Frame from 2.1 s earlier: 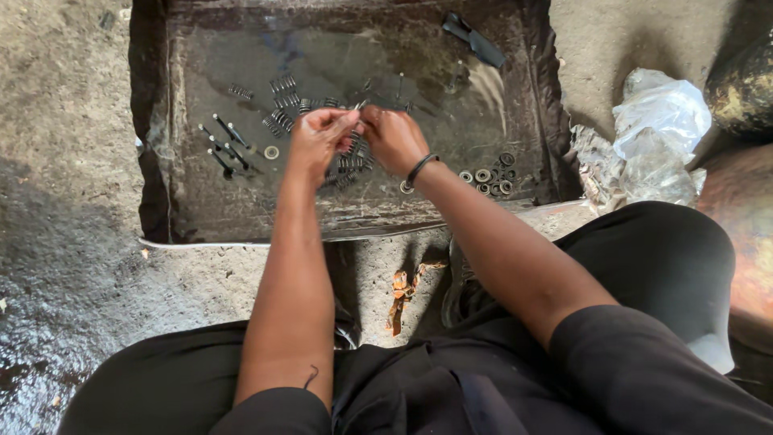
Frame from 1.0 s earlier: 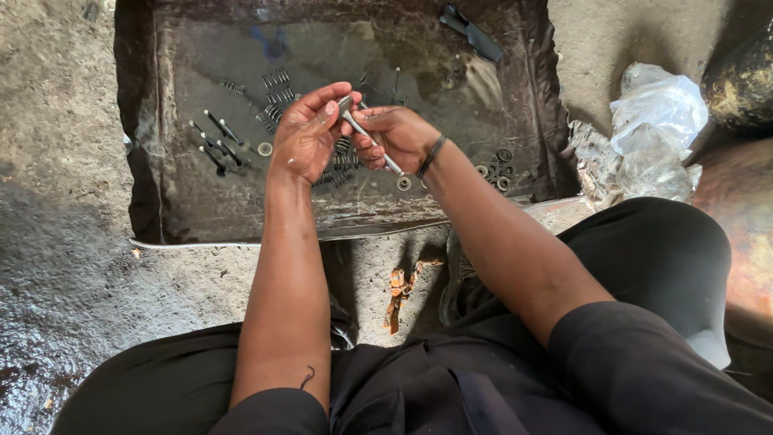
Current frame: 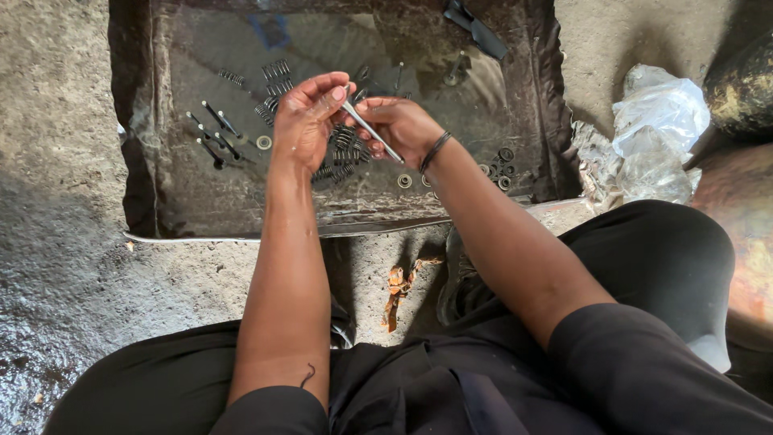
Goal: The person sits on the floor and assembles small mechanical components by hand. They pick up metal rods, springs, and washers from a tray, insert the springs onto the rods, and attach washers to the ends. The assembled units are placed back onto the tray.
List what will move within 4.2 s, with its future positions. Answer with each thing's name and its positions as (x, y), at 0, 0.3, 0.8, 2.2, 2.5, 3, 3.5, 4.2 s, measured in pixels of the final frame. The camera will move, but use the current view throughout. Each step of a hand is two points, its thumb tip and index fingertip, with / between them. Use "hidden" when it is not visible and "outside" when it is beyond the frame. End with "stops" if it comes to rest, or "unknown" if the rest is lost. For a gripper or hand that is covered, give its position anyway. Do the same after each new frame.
silver engine valve with a wide head: (368, 128) (370, 127) (368, 132) (363, 122) (343, 104) (343, 126) (322, 153) (339, 145)
left hand: (341, 90)/(343, 77) (339, 91)/(341, 75) (343, 91)/(339, 89) (337, 98)/(346, 82) (331, 94)/(327, 74) (331, 96)/(337, 92) (312, 119)/(321, 124) (330, 124)/(334, 121)
right hand: (362, 110)/(354, 121) (368, 110)/(348, 115) (368, 115)/(364, 121) (365, 112)/(359, 132) (378, 149)/(381, 163) (454, 127)/(453, 133) (333, 90)/(325, 106) (415, 135)/(409, 141)

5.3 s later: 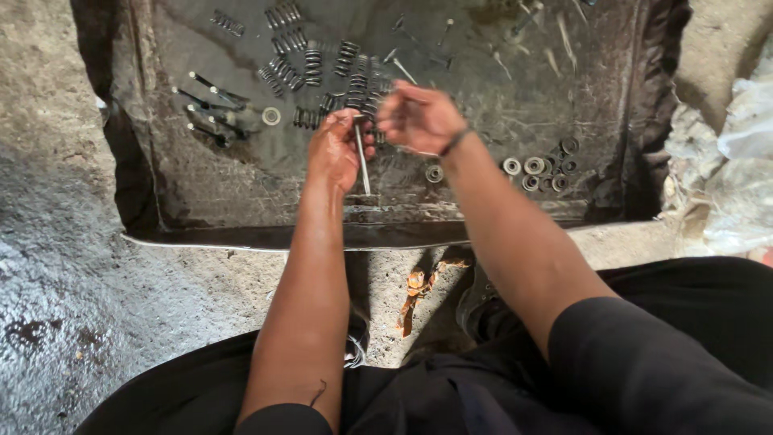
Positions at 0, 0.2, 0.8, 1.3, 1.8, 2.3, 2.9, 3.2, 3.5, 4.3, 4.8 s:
silver engine valve with a wide head: (361, 152) (368, 165) (392, 84) (449, 64) (458, 57) (455, 57) (452, 74) (444, 56) (437, 41) (430, 63) (437, 68)
left hand: (345, 112)/(355, 114) (342, 105)/(356, 108) (362, 78)/(378, 97) (397, 103)/(413, 102) (410, 98)/(424, 105) (403, 89)/(421, 102) (398, 80)/(421, 103) (395, 77)/(417, 86) (406, 83)/(417, 80) (388, 76)/(412, 82) (389, 76)/(409, 86)
right hand: (403, 83)/(394, 106) (343, 93)/(339, 115) (392, 105)/(381, 99) (434, 88)/(431, 76) (451, 95)/(441, 83) (445, 91)/(441, 87) (451, 115)/(437, 119) (423, 94)/(435, 82) (424, 58)/(451, 54) (421, 91)/(434, 79) (420, 92)/(435, 79)

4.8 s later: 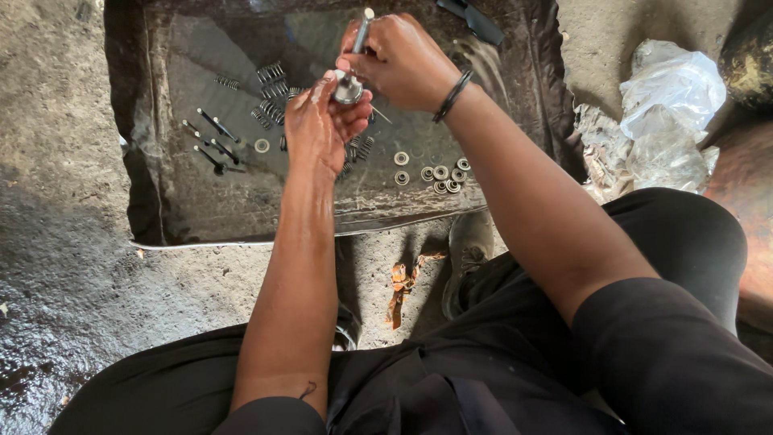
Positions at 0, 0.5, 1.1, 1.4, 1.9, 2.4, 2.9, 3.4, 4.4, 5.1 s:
silver engine valve with a wide head: (356, 58) (360, 63) (364, 54) (366, 53) (376, 49) (365, 60) (344, 147) (272, 172) (231, 181) (226, 183)
left hand: (329, 73)/(346, 84) (329, 74)/(343, 83) (331, 74)/(344, 80) (330, 74)/(343, 81) (327, 72)/(339, 82) (346, 92)/(348, 90) (344, 146)/(344, 146) (280, 176)/(277, 177) (240, 201)/(242, 198) (246, 214)/(243, 218)
right hand: (341, 62)/(351, 57) (350, 71)/(354, 69) (356, 53)/(354, 49) (360, 49)/(357, 44) (385, 26)/(373, 29) (375, 37)/(366, 47) (342, 142)/(350, 145) (368, 176)/(377, 180) (390, 194)/(397, 196) (394, 186)/(400, 188)

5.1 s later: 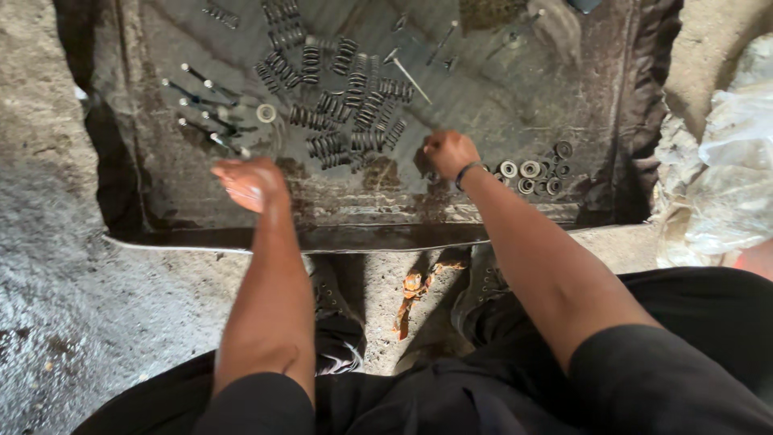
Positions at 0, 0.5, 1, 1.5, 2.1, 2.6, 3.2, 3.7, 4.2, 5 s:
silver engine valve with a long stem: (408, 77) (408, 77) (407, 61) (395, 107) (349, 104) (351, 112) (370, 91) (353, 103) (365, 107) (379, 124)
left hand: (242, 155)/(238, 159) (382, 154)/(376, 149) (387, 146)/(385, 142) (391, 133)/(392, 132) (368, 127)/(351, 103) (348, 102)/(363, 117) (357, 125)/(348, 99) (333, 108)/(354, 117) (358, 118)/(370, 132) (379, 124)/(380, 118)
right hand: (426, 147)/(431, 149) (498, 80)/(495, 83) (426, 83)/(435, 80) (420, 74)/(417, 88) (452, 84)/(442, 95) (451, 55)/(444, 58) (382, 87)/(374, 102) (496, 87)/(486, 92) (393, 87)/(389, 90) (444, 93)/(434, 109)

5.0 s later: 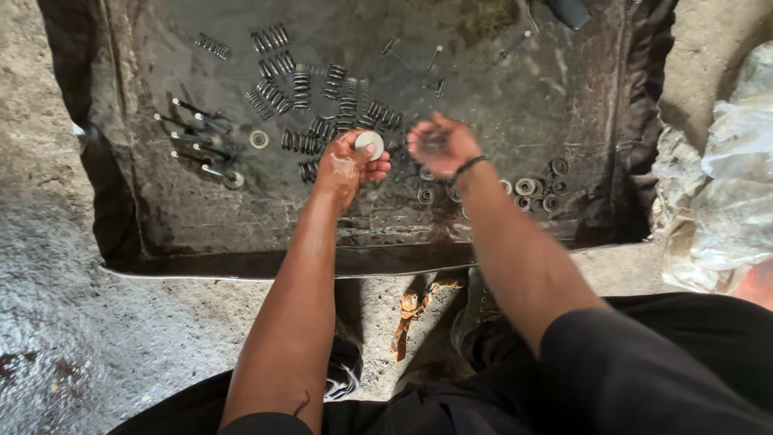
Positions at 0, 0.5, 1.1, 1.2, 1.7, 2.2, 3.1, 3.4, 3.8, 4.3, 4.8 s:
silver engine valve with a long stem: (368, 147) (364, 136) (353, 134) (355, 131) (365, 117) (359, 109) (382, 102) (401, 113) (379, 132) (381, 133) (391, 126)
left hand: (374, 144)/(375, 138) (356, 132)/(363, 135) (359, 134)/(362, 126) (352, 124)/(360, 125) (353, 130)/(354, 127) (348, 127)/(357, 123) (366, 118)/(381, 123) (371, 127)/(376, 133) (368, 129)/(372, 130) (384, 132)/(386, 141) (379, 129)/(386, 128)
right hand: (439, 110)/(429, 125) (408, 71)/(405, 75) (383, 106)/(378, 124) (358, 105)/(354, 123) (488, 103)/(482, 110) (365, 123)/(363, 132) (363, 168)/(372, 126) (381, 166)/(388, 131) (396, 143)/(390, 118) (397, 139)/(398, 168) (402, 150)/(387, 170)

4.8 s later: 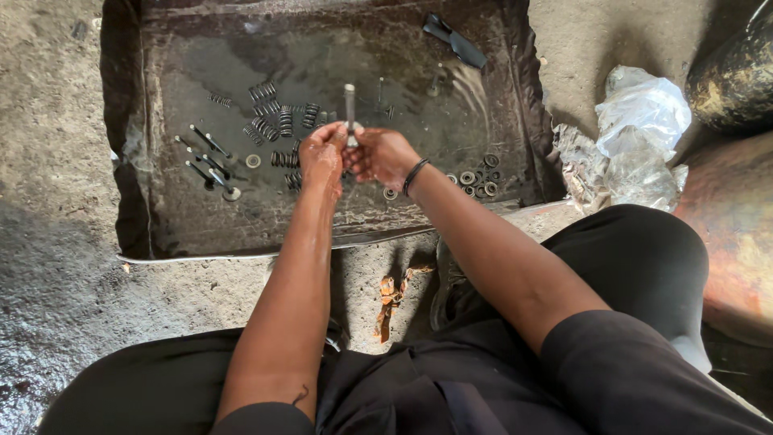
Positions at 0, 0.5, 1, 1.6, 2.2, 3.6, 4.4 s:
silver engine valve with a long stem: (350, 118) (362, 135) (340, 134) (365, 118) (359, 126) (345, 138) (348, 142)
right hand: (359, 131)/(350, 147) (359, 120)/(361, 151) (352, 140)/(353, 147) (370, 119)/(364, 136) (363, 126)/(357, 142) (339, 155)/(336, 122) (345, 137)/(341, 138)

